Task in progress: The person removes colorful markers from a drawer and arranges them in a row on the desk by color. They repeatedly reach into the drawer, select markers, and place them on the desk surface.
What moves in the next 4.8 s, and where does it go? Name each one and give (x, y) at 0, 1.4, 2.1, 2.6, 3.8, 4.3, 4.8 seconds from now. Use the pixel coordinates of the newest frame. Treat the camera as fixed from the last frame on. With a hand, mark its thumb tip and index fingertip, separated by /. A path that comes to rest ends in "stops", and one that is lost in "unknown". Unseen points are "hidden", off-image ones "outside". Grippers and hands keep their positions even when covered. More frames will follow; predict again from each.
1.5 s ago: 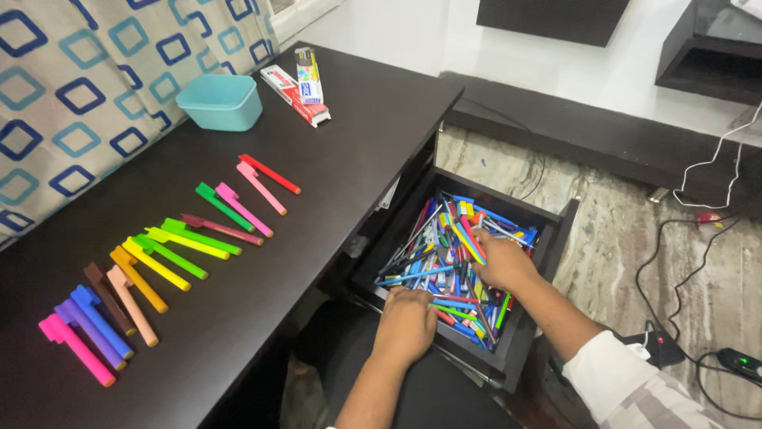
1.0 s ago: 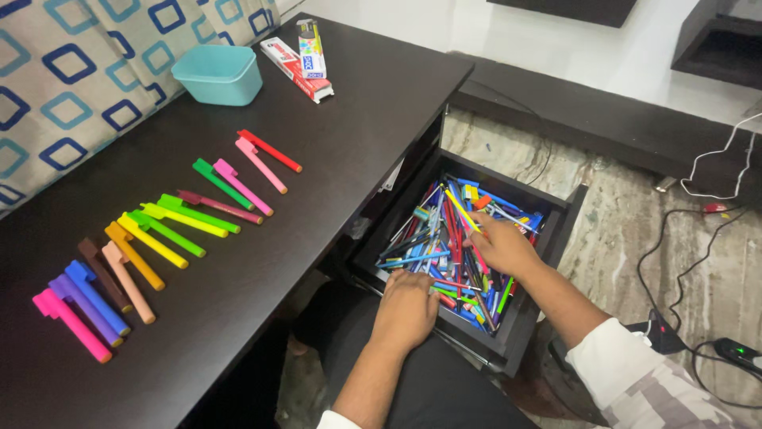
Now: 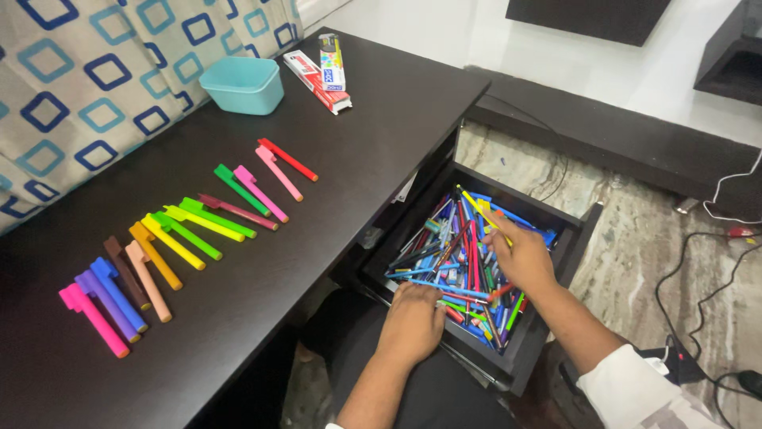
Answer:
yellow pencil: (483, 214) (467, 247) (476, 255) (476, 243) (448, 301) stops
left hand: (445, 307)/(441, 295) (439, 305)/(434, 294) (437, 302)/(432, 288) (436, 304)/(431, 286) (421, 291)/(416, 278) (389, 270)/(401, 278) (397, 269)/(406, 276)
right hand: (495, 234)/(488, 213) (471, 236)/(460, 242) (481, 241)/(472, 254) (482, 220)/(473, 224) (450, 263)/(441, 248) (445, 273)/(441, 261) (443, 278)/(435, 265)

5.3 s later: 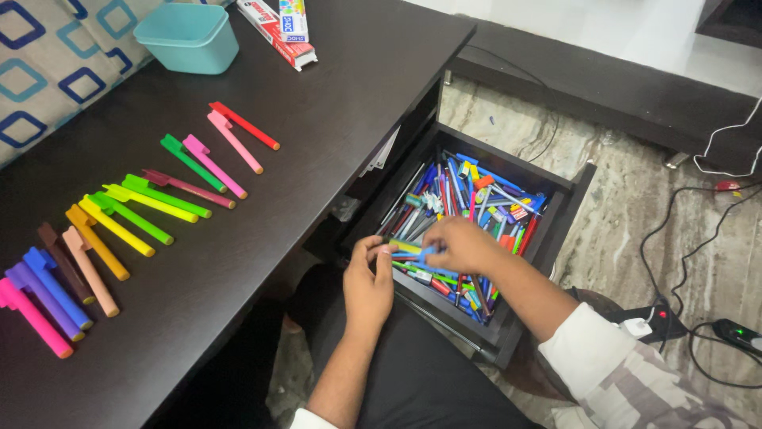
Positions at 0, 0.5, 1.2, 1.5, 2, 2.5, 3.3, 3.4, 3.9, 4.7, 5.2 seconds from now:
yellow pencil: (419, 251) (440, 236) (421, 223) stops
light blue pencil: (419, 257) (439, 212) (452, 227) (442, 237) stops
blue marker: (500, 181) (500, 181) (500, 181) (500, 181) (500, 181) (500, 181) hidden hidden hidden (517, 202) hidden
light blue marker cap: hidden hidden hidden hidden (407, 253) (410, 261) (412, 235) (406, 236) (421, 243) hidden hidden
left hand: (386, 249)/(381, 240) (391, 257)/(384, 241) (396, 257)/(399, 245) (401, 260)/(399, 245) (404, 262)/(400, 246) (411, 266)/(405, 252) (414, 243)/(413, 235) (409, 241)/(409, 235) (426, 251)/(419, 245) (427, 264)/(428, 248) (408, 261)/(411, 235)
right hand: (429, 261)/(428, 248) (438, 231)/(431, 220) (485, 232)/(488, 214) (469, 250)/(461, 213) (463, 264)/(467, 217) (487, 208)/(487, 199) (482, 200)/(491, 174) (488, 206)/(495, 188) (479, 183)/(488, 173) (510, 227)/(511, 212) (514, 221)/(510, 207)

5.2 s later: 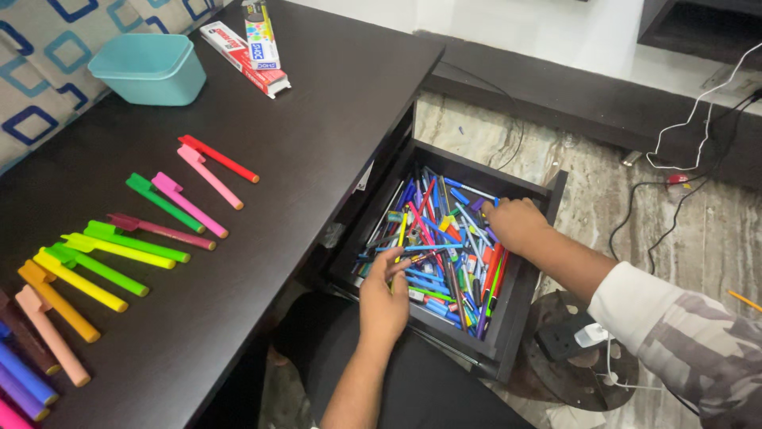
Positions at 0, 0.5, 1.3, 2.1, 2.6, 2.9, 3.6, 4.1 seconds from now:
blue marker: hidden hidden (286, 243) (163, 269) (168, 269) (166, 272) (168, 283) (254, 128)
blue marker cap: hidden hidden (252, 267) (112, 281) (121, 282) (138, 286) (132, 288) (230, 121)
left hand: (400, 277)/(401, 250) (402, 277)/(399, 253) (199, 333)/(178, 303) (15, 351)/(56, 320) (18, 353)/(58, 323) (56, 349)/(88, 323) (36, 353)/(68, 323) (58, 365)/(7, 339)
right hand: (498, 226)/(493, 211) (509, 222)/(504, 204) (246, 283)/(253, 259) (146, 268)/(138, 280) (164, 224)/(153, 281) (158, 229)/(153, 288) (105, 318)/(112, 313) (248, 146)/(263, 135)

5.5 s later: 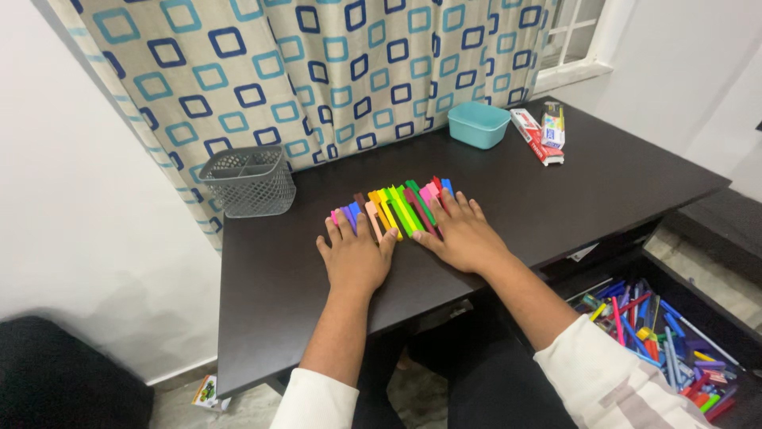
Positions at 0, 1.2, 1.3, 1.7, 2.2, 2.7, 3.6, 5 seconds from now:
light blue marker cap: hidden hidden hidden hidden (630, 363) (629, 367) (594, 325) (576, 332)
left hand: (392, 232)/(357, 213) (447, 267)/(437, 245) (526, 303)/(521, 279) (611, 343)/(622, 330) (606, 348)/(620, 342) (579, 323)/(588, 306) (594, 334)/(594, 323) (563, 327)/(584, 328)
right hand: (416, 237)/(434, 195) (526, 354)/(540, 305) (576, 360)/(590, 320) (653, 388)/(660, 375) (651, 374)/(669, 356) (630, 384)/(633, 364) (628, 371)/(629, 361) (646, 352)/(644, 344)

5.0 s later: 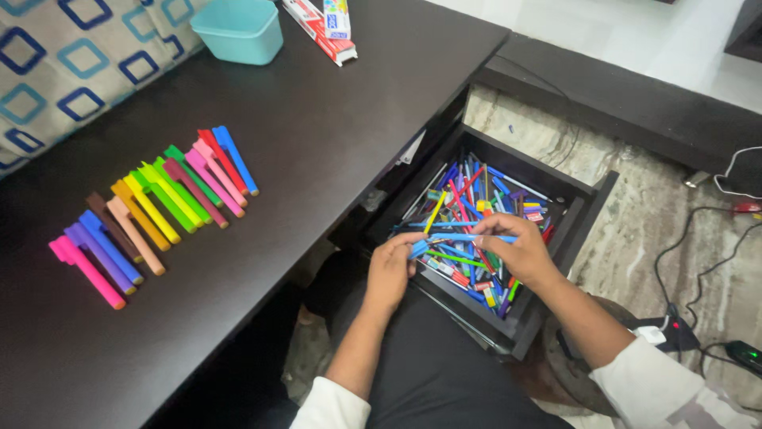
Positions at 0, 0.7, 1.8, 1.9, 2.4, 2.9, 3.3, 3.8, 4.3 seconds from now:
light blue marker: (473, 237) (446, 253) (453, 268) (450, 270) (445, 269) (441, 267) (444, 270) (425, 273) (455, 220)
light blue marker cap: (419, 248) (426, 257) (428, 264) (428, 266) (423, 263) (415, 262) (426, 267) (412, 272) (449, 214)
left hand: (407, 247)/(426, 239) (418, 251)/(437, 248) (420, 250)/(432, 261) (419, 248)/(429, 260) (409, 228)/(440, 234) (388, 229)/(422, 219) (419, 242)/(433, 226) (389, 236)/(394, 218) (419, 311)/(392, 245)
right hand: (479, 242)/(476, 234) (472, 248)/(463, 246) (450, 276)/(446, 262) (447, 280)/(442, 263) (439, 292)/(441, 235) (440, 286)/(441, 236) (438, 275)/(434, 264) (441, 268)/(436, 257) (462, 238)/(464, 223)

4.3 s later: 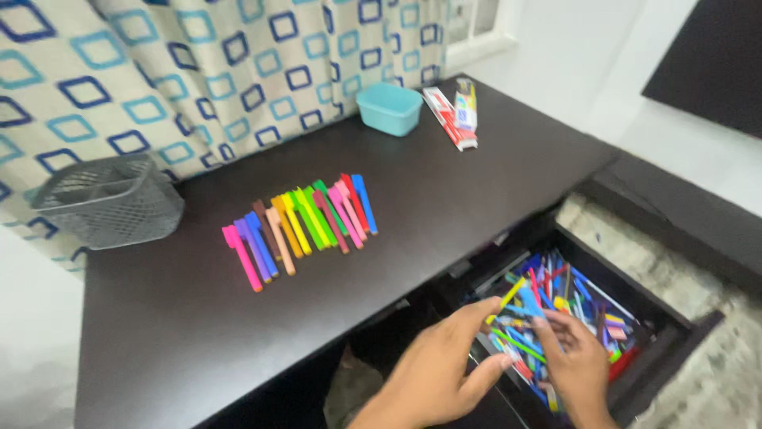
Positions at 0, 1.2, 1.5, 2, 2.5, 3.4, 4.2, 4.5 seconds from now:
light blue marker: (532, 305) (371, 207) hidden hidden hidden (357, 197) (377, 206) (377, 206)
light blue marker cap: (527, 297) (362, 185) hidden hidden hidden hidden (366, 187) (366, 187)
left hand: (503, 366)/(489, 304) (299, 247)/(266, 212) (306, 254)/(281, 219) (307, 256)/(282, 221) (297, 235)/(271, 202) (309, 244)/(277, 211) (314, 246)/(291, 196) (499, 371)/(518, 342)
right hand: (536, 323)/(540, 310) (345, 231)/(351, 185) (340, 239)/(349, 195) (334, 235)/(331, 193) (337, 208)/(341, 166) (331, 230)/(340, 183) (434, 334)/(444, 277) (558, 334)/(559, 319)

